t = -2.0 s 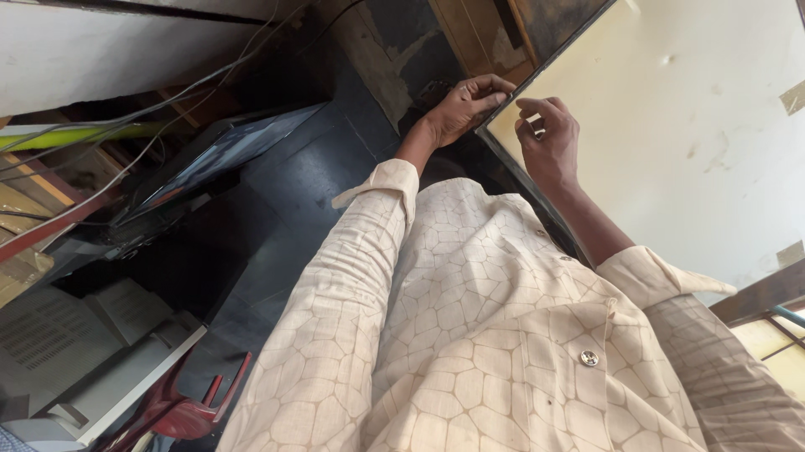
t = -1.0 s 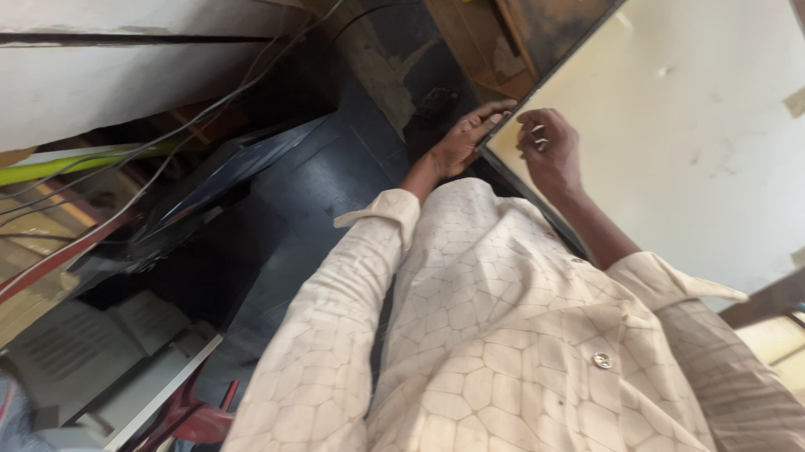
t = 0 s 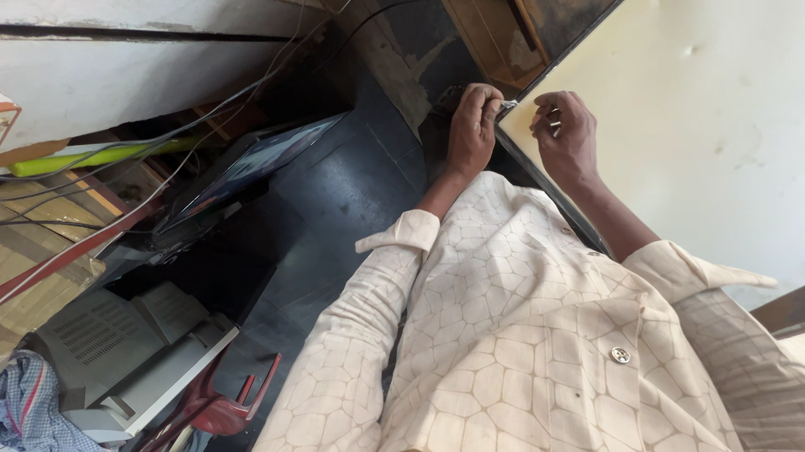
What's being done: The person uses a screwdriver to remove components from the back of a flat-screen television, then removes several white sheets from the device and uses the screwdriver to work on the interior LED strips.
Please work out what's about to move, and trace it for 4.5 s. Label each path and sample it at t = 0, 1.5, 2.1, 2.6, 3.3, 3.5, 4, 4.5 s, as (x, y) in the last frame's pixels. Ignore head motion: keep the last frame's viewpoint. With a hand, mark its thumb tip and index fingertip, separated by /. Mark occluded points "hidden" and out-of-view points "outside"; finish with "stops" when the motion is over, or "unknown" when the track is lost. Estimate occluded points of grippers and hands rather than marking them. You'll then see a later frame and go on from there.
translucent white sheet: (692, 129) outside outside outside outside outside outside (804, 221)
left hand: (495, 96)/(498, 97) (546, 82)/(532, 85) (555, 68)/(546, 71) (588, 187)/(579, 161) (613, 198)/(594, 199) (611, 200)/(589, 202) (606, 196)/(581, 198) (601, 191)/(579, 191)
right hand: (542, 120)/(538, 106) (549, 121)/(548, 110) (551, 180)/(552, 182) (592, 247)/(588, 254) (594, 212)/(597, 227) (594, 213)/(597, 229) (597, 216)/(593, 223) (601, 221)/(603, 230)

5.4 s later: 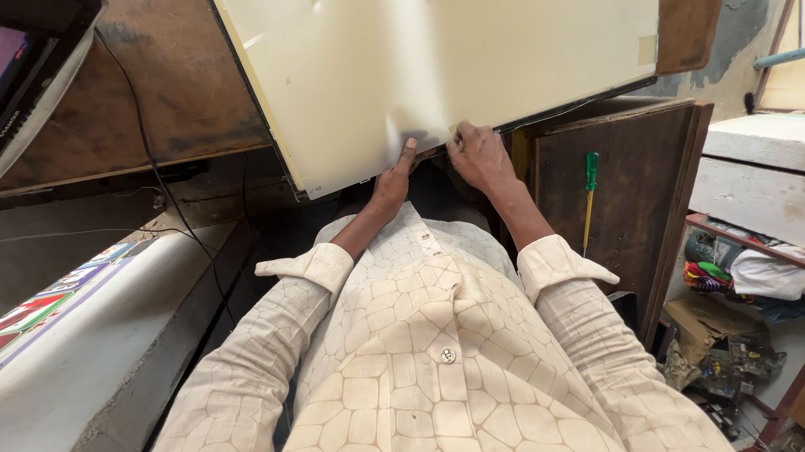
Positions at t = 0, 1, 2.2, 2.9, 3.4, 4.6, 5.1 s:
translucent white sheet: (440, 50) (432, 50) (433, 36) (429, 37) (438, 31) outside outside
piece of clear tape: (454, 131) (461, 131) (468, 137) (461, 165) hidden hidden hidden
left hand: (411, 142)/(418, 145) (402, 140)/(415, 141) (402, 142)/(412, 139) (404, 143)/(416, 146) (412, 144)/(426, 145) (246, 119)/(262, 92) outside
right hand: (451, 140)/(462, 144) (458, 144)/(450, 153) (465, 140)/(464, 153) (468, 165)/(471, 174) (416, 210)/(419, 200) (552, 169)/(542, 167) outside

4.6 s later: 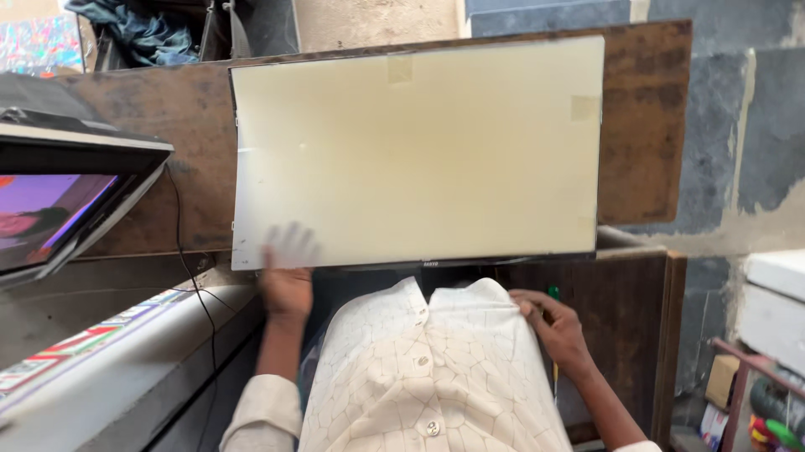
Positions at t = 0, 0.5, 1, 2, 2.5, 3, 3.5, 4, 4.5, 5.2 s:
translucent white sheet: (415, 153) (435, 164) (401, 159) (389, 189) (404, 191) (384, 184) (387, 159) (400, 127) stops
left hand: (266, 249)/(286, 225) (253, 145)/(272, 151) (251, 108)/(263, 96) (233, 102)/(261, 92) (270, 169)/(279, 165) (273, 230)/(309, 217) (262, 251)/(304, 235) (541, 240)/(547, 227) (608, 216)/(620, 203) (585, 219)/(598, 202)
right hand: (521, 310)/(514, 306) (506, 123)/(504, 140) (408, 67)/(412, 54) (399, 74)/(392, 60) (627, 193)/(625, 193) (632, 239)/(623, 235) (640, 231)/(625, 216) (630, 239)/(627, 230) (600, 235)/(591, 216) (555, 228)/(549, 223)

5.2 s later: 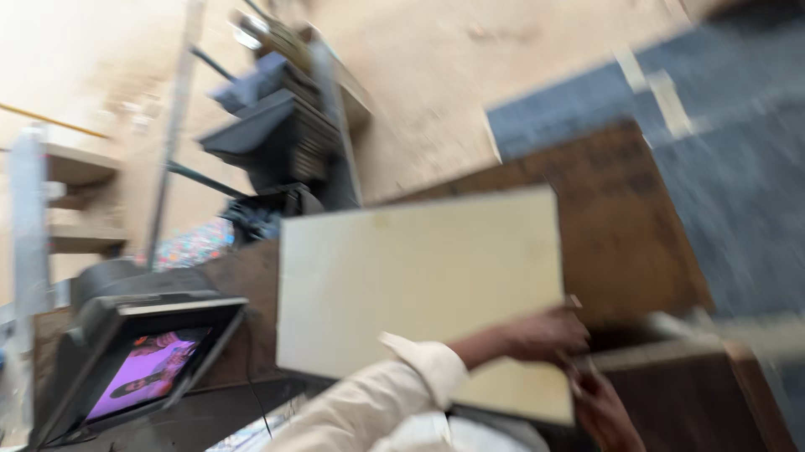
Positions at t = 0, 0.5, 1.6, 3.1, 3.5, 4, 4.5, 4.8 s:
black-framed flat-screen television: (421, 295) (421, 295) (421, 295) (423, 291) (421, 304) (436, 308) (448, 307) (448, 306)
translucent white sheet: (421, 293) (421, 293) (421, 293) (421, 293) (428, 305) (449, 308) (463, 304) (463, 303)
left hand: (571, 374)/(585, 351) (616, 367)/(607, 362) (610, 374)/(587, 359) (485, 345)/(482, 351) (450, 364)/(444, 374) (454, 357)/(452, 365) stops
right hand: (572, 381)/(571, 374) (602, 403)/(600, 395) (606, 419)/(600, 407) (562, 386)/(582, 390) (565, 385)/(580, 390) (564, 386)/(587, 395) stops

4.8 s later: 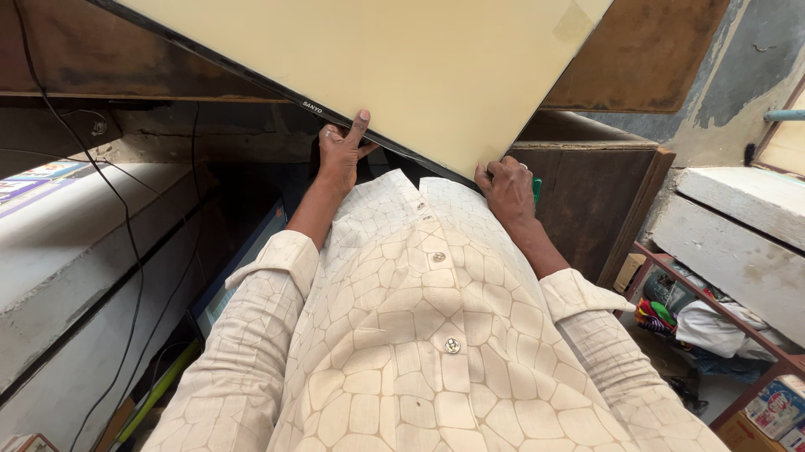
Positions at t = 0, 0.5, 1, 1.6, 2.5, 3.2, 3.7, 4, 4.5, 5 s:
black-framed flat-screen television: (371, 31) (366, 37) (365, 42) (372, 33) (349, 0) stops
translucent white sheet: (371, 30) (371, 33) (374, 38) (379, 30) outside stops
piece of clear tape: (485, 171) (485, 171) (492, 159) (489, 158) (495, 164) (499, 165) (501, 169) (500, 173) (502, 173) (529, 147)
left hand: (367, 111)/(355, 120) (363, 112)/(359, 120) (362, 112)/(361, 119) (365, 112)/(366, 118) (395, 171)/(377, 163) (443, 173)/(485, 161) (441, 172)/(486, 159) (443, 170)/(487, 158) (443, 167)/(490, 158) (437, 164)/(498, 154)
right hand: (479, 167)/(493, 181) (481, 172)/(496, 175) (486, 163)/(491, 162) (487, 163)/(494, 168) (500, 170)/(501, 165) (503, 173)/(495, 176) (510, 180)/(505, 182) (512, 182)/(507, 184) (524, 174)/(513, 159) (491, 164)/(486, 167)

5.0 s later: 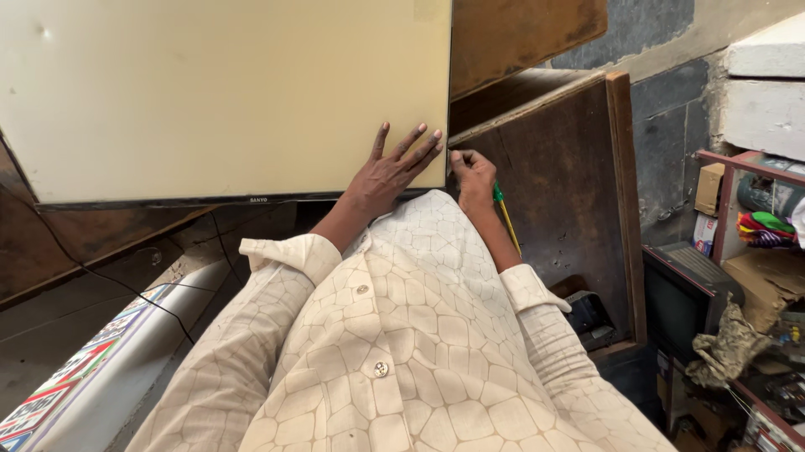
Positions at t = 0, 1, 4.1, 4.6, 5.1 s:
piece of clear tape: (470, 127) (501, 51) hidden hidden hidden
left hand: (396, 175)/(442, 145) (412, 172)/(436, 110) unknown
right hand: (455, 153)/(453, 157) (507, 16)/(498, 31) outside outside outside

